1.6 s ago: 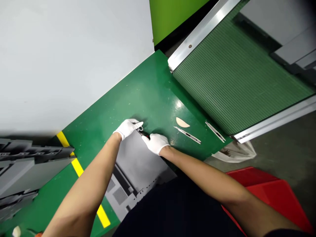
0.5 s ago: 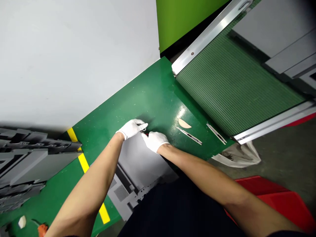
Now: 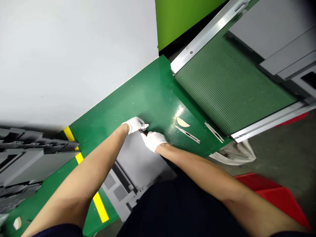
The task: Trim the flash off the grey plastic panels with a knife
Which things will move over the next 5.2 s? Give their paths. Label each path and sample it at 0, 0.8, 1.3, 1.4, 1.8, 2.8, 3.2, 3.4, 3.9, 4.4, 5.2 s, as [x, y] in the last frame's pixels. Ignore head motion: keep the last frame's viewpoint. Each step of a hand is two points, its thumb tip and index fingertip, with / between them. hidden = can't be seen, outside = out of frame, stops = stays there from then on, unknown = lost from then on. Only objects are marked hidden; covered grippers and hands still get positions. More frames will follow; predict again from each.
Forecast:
grey plastic panel: [137, 169] [136, 169] [136, 168] [136, 165] [133, 165] [140, 155] [120, 174] [103, 190] [119, 220] [115, 227] [112, 229]
small cutting pliers: [145, 132] [145, 132] [145, 131] [145, 130] [153, 132] [194, 158] [177, 146] [173, 159] stops
silver utility knife: [188, 134] [188, 134] [188, 134] [188, 134] [188, 134] [188, 134] [188, 134] [181, 128] [140, 226] outside outside
curved grey plastic sprue: [143, 128] [143, 128] [141, 126] [137, 122] [121, 125] hidden hidden hidden hidden hidden hidden
left hand: [150, 127]/[144, 130] [147, 128]/[141, 128] [143, 125]/[142, 128] [136, 120]/[137, 123] [123, 120]/[125, 125] [150, 127]/[142, 127] unknown
right hand: [143, 134]/[150, 139] [141, 134]/[148, 138] [144, 133]/[150, 138] [144, 132]/[150, 138] [150, 132]/[154, 141] [198, 162]/[197, 170] [177, 149]/[183, 145] [186, 136]/[186, 133] outside outside outside

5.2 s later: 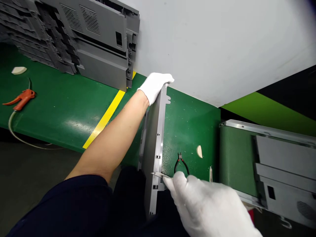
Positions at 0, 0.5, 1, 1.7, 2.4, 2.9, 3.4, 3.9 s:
silver utility knife: [162, 175] [164, 173] [164, 172] [164, 176] [174, 167] [182, 110] [166, 89] [163, 90]
left hand: [175, 81]/[164, 83] [174, 81]/[165, 83] [175, 82]/[166, 83] [175, 81]/[165, 84] [177, 81]/[168, 83] [181, 76]/[168, 85] [174, 69]/[164, 83] [175, 71]/[165, 83]
right hand: [172, 185]/[181, 195] [172, 179]/[187, 196] [178, 176]/[187, 193] [177, 182]/[185, 194] [162, 175]/[177, 184] [190, 110]/[187, 124] [167, 83]/[174, 100] [167, 88]/[176, 101]

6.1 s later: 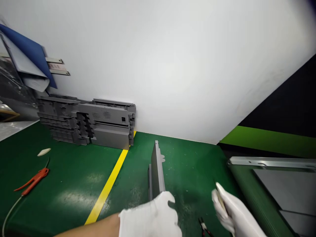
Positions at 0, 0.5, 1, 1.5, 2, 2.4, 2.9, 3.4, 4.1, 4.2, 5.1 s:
grey plastic panel: [157, 178] [198, 195] [195, 229] [176, 215] [179, 213] [180, 211] [180, 213] [181, 212] [180, 210] [179, 210] hidden
silver utility knife: hidden outside [199, 172] outside outside outside outside outside outside outside [173, 149]

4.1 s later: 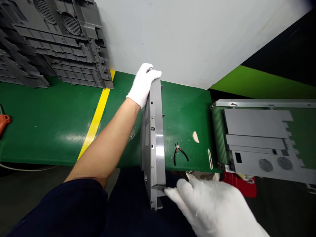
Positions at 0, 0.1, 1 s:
silver utility knife: [162, 188] [162, 181] [152, 79]
right hand: [172, 189]/[187, 202] [173, 183]/[189, 198] [155, 76]/[166, 92]

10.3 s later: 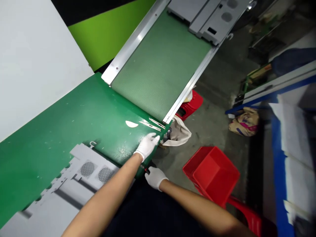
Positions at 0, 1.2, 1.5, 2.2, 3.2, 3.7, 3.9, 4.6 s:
grey plastic panel: [67, 197] [78, 211] [79, 214] [64, 207] hidden hidden [95, 189] [97, 188]
small cutting pliers: [146, 169] [96, 153] [97, 152] [108, 149] [153, 158] [151, 161] [151, 159] [143, 154]
left hand: [158, 138]/[158, 138] [98, 143]/[95, 149] [102, 144]/[94, 149] [72, 139]/[78, 144] unknown
right hand: [146, 174]/[148, 174] [90, 155]/[105, 156] [91, 155]/[106, 156] [105, 151]/[114, 158] [152, 159]/[153, 170] [150, 163]/[154, 170] [149, 161]/[155, 163] [140, 156]/[147, 157]

